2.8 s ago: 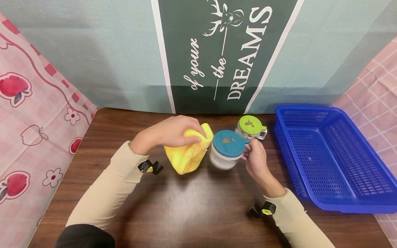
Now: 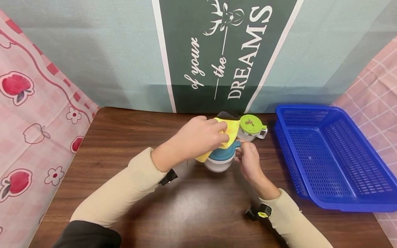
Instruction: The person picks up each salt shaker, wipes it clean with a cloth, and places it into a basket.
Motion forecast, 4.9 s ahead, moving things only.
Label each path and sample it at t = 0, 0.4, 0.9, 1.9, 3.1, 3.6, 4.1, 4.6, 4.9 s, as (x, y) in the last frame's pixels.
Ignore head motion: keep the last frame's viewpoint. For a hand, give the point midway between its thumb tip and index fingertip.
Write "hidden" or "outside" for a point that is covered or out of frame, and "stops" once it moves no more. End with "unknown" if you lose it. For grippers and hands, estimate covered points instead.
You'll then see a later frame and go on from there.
yellow cloth: (225, 134) (219, 132) (206, 131) (210, 125) (231, 138) (225, 135) (219, 133) (203, 132) (200, 129)
salt shaker with teal lid: (220, 156) (218, 155) (219, 156) (219, 155) (220, 165) (220, 159) (219, 157) stops
left hand: (226, 143) (222, 138) (215, 133) (216, 129) (231, 150) (227, 146) (223, 138) (214, 132) (210, 129)

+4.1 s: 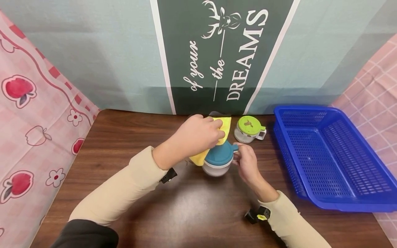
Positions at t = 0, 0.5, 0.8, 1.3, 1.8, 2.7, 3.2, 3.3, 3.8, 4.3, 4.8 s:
yellow cloth: (218, 134) (202, 133) (199, 130) (200, 128) (211, 127) (229, 137) (228, 135) (226, 136) (218, 133) (203, 132) (204, 130)
left hand: (221, 139) (213, 133) (208, 130) (208, 127) (215, 130) (228, 149) (227, 148) (225, 147) (220, 138) (213, 131) (212, 129)

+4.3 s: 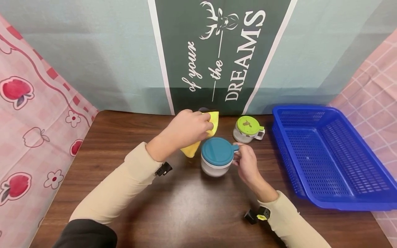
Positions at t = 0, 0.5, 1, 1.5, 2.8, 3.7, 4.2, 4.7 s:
yellow cloth: (202, 132) (203, 130) (216, 133) (213, 136) (179, 138) (137, 157) (135, 163) (136, 163)
salt shaker with teal lid: (217, 157) (217, 157) (217, 158) (215, 158) (222, 155) (235, 157) (236, 156) (244, 150)
left hand: (212, 132) (211, 130) (220, 138) (217, 137) (189, 133) (143, 147) (139, 156) (139, 157)
right hand: (242, 152) (242, 152) (242, 152) (240, 153) (248, 151) (259, 150) (264, 151) (275, 147)

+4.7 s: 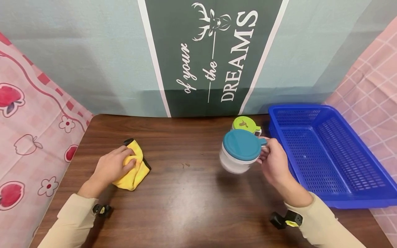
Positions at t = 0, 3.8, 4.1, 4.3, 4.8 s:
salt shaker with teal lid: (240, 151) hidden (307, 121) (304, 122) (298, 125)

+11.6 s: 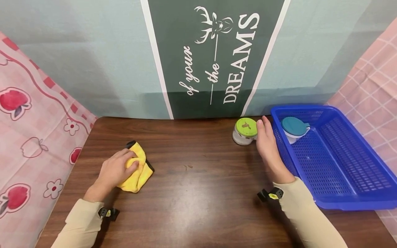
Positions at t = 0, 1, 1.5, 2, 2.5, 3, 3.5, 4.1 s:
right hand: (268, 118) (273, 126) (273, 128) (271, 129) (268, 131) stops

